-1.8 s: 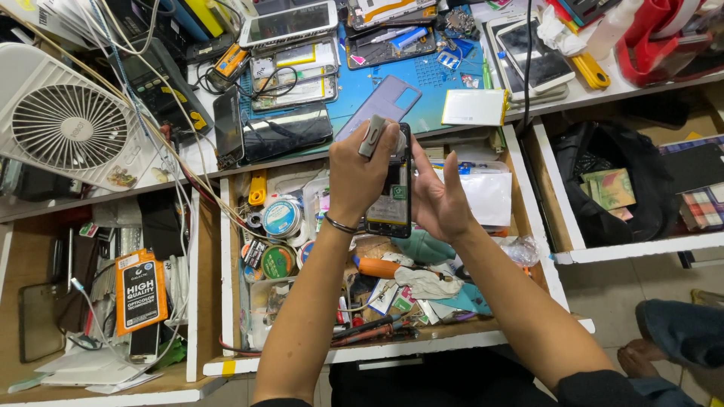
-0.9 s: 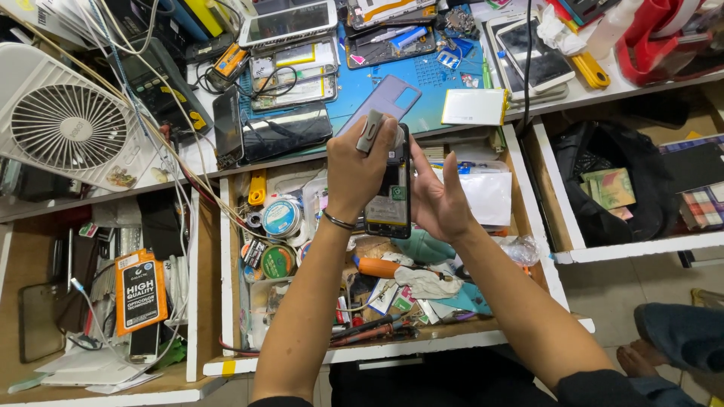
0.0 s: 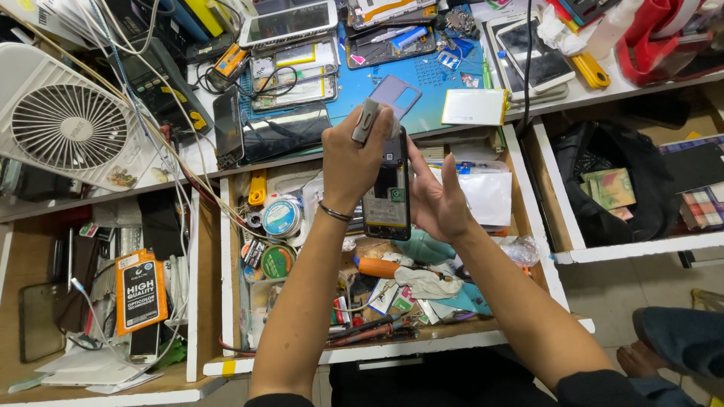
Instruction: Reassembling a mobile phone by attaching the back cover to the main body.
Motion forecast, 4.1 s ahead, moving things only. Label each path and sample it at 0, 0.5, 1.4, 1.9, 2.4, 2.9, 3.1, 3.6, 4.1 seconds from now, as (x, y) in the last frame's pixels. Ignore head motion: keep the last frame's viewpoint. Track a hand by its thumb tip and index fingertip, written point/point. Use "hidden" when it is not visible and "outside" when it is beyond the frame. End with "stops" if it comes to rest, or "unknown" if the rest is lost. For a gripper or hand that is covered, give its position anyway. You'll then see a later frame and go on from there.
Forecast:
opened phone body: (388, 185) (387, 186) (388, 186) (392, 184) (395, 180) (397, 176) (401, 168) (410, 165) (409, 163)
silver-white glue tube: (369, 122) (367, 118) (371, 124) (373, 132) (362, 129) (437, 294) (340, 277) (156, 248) (209, 233)
left hand: (387, 109)/(389, 120) (383, 104)/(386, 118) (390, 112)/(390, 125) (391, 119)/(395, 132) (351, 112)/(384, 110) (471, 283)/(474, 296) (365, 282)/(350, 296) (176, 250)/(145, 273) (213, 249)/(188, 251)
right hand: (456, 157)/(401, 136) (457, 157)/(400, 136) (457, 157)/(401, 136) (463, 154)/(405, 133) (468, 150)/(412, 133) (482, 150)/(419, 128) (492, 147)/(425, 123) (499, 142)/(430, 115) (494, 143)/(425, 117)

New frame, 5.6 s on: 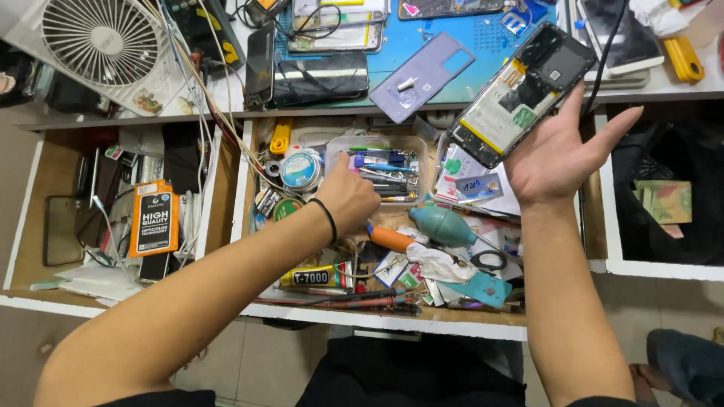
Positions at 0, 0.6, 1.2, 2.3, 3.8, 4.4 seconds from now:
opened phone body: (523, 96) (509, 101) (511, 98) (481, 110) stops
small white tube cap: (406, 85) (406, 85) hidden (331, 190) (352, 197) (353, 198)
left hand: (366, 209)/(352, 211) (375, 210)/(364, 205) (406, 76)/(400, 77) (331, 189)/(331, 177) (353, 199)/(350, 187) (353, 199)/(349, 187)
right hand: (635, 116)/(578, 60) (623, 113)/(558, 57) (638, 104)/(567, 55) (585, 113)/(520, 58) stops

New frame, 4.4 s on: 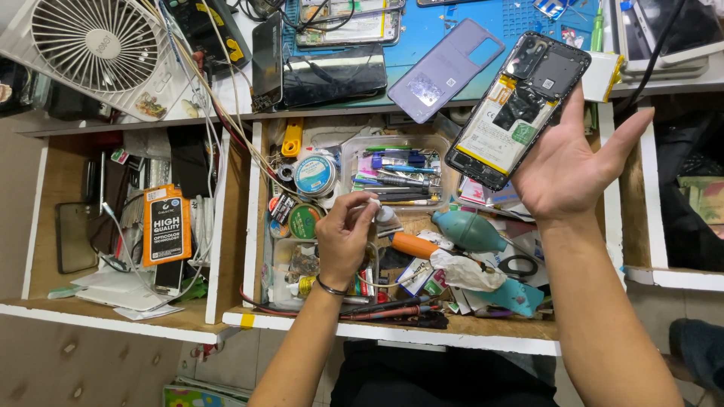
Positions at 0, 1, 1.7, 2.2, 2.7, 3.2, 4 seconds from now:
opened phone body: (518, 111) (516, 112) (515, 118) (512, 119) (512, 120) (514, 117) (555, 110)
left hand: (374, 208)/(371, 196) (387, 215)/(388, 204) (397, 221)/(401, 211) (398, 228)/(401, 205) (401, 229)/(404, 204) (395, 232)/(404, 211) (432, 116)/(419, 71)
right hand: (648, 120)/(561, 50) (650, 119)/(560, 51) (654, 117)/(563, 65) (650, 118)/(561, 69) (654, 116)/(563, 67) (649, 123)/(562, 53) outside/(621, 47)

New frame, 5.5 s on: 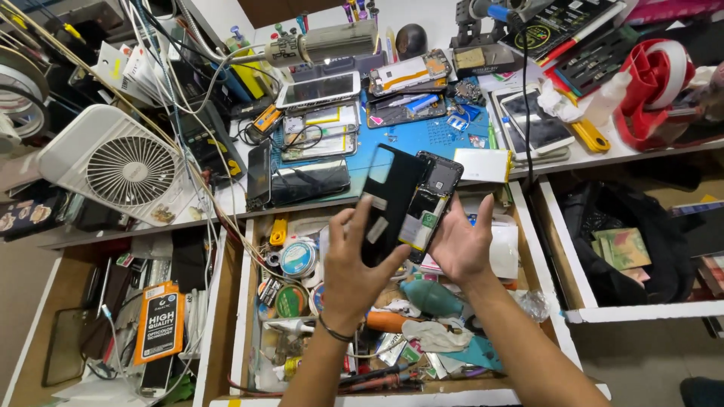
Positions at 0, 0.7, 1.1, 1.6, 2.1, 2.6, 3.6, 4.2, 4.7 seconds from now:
opened phone body: (430, 203) (432, 203) (426, 203) (434, 206) (441, 201) (438, 208) (419, 209) (431, 204) (419, 214)
glossy phone back cover: (387, 203) (424, 201) (366, 190) (428, 203) (409, 200) (420, 203) (337, 198) (398, 213) (415, 210)
left hand: (404, 247)/(363, 196) (431, 238)/(404, 196) (388, 230)/(351, 189) (435, 243)/(411, 203) (423, 238)/(391, 200) (431, 240)/(403, 202) (363, 242)/(321, 206) (411, 250)/(383, 210) (426, 247)/(401, 208)
right hand: (497, 196)/(441, 173) (475, 195)/(439, 172) (480, 200)/(442, 177) (471, 197)/(440, 172) (467, 201)/(441, 173) (467, 200)/(441, 173) (480, 204)/(437, 179) (470, 206)/(434, 178) (462, 206)/(429, 180)

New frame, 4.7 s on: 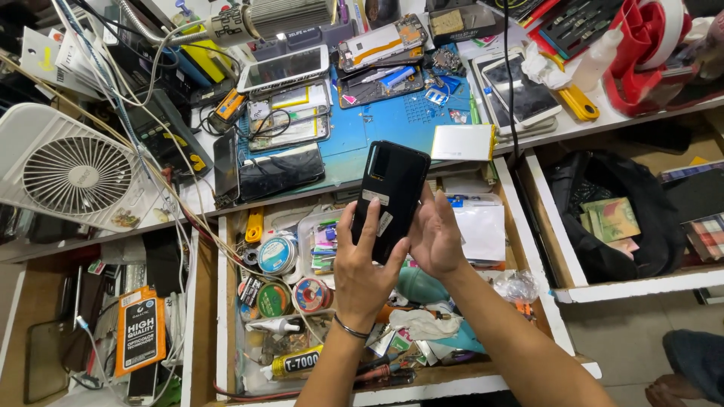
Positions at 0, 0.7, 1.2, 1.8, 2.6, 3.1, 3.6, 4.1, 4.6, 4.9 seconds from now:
glossy phone back cover: (389, 202) (392, 202) (274, 210) (275, 214) (391, 202) stops
left hand: (405, 239)/(376, 199) (408, 239)/(378, 201) (261, 256)/(284, 207) (266, 260)/(283, 204) (404, 242)/(379, 206) (405, 240)/(380, 203) (405, 240)/(382, 202) stops
right hand: (442, 193)/(406, 165) (442, 194)/(404, 164) (453, 191)/(414, 165) (453, 191)/(416, 164) (437, 197)/(410, 165) (435, 198)/(411, 164) (436, 198)/(409, 163) (422, 198)/(408, 163) stops

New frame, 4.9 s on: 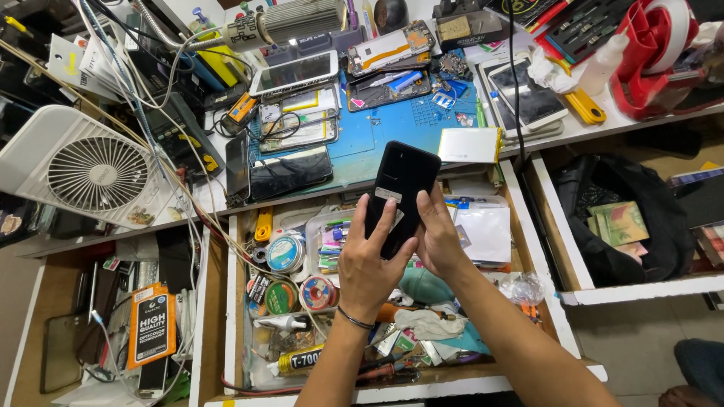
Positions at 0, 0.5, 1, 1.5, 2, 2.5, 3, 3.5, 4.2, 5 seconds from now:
opened phone body: (399, 201) (400, 201) (401, 202) (407, 205) (468, 175) (437, 182) (447, 185) (423, 191) (390, 227) (384, 261)
glossy phone back cover: (399, 201) (400, 201) (401, 202) (407, 205) (468, 175) (437, 182) (448, 185) (424, 190) (390, 227) (384, 261)
left hand: (414, 239)/(392, 201) (415, 241)/(393, 201) (419, 240)/(395, 199) (427, 252)/(388, 189) (270, 200)/(322, 154) (321, 215)/(332, 213) (365, 229)/(367, 205) (384, 235)/(397, 226) (345, 223)/(345, 199) (350, 225)/(357, 217)
right hand: (423, 196)/(413, 166) (422, 195)/(414, 166) (417, 197)/(415, 168) (414, 202)/(416, 167) (475, 180)/(487, 141) (448, 186)/(456, 151) (462, 190)/(458, 157) (441, 198)/(442, 158) (404, 225)/(396, 191) (382, 235)/(378, 230)

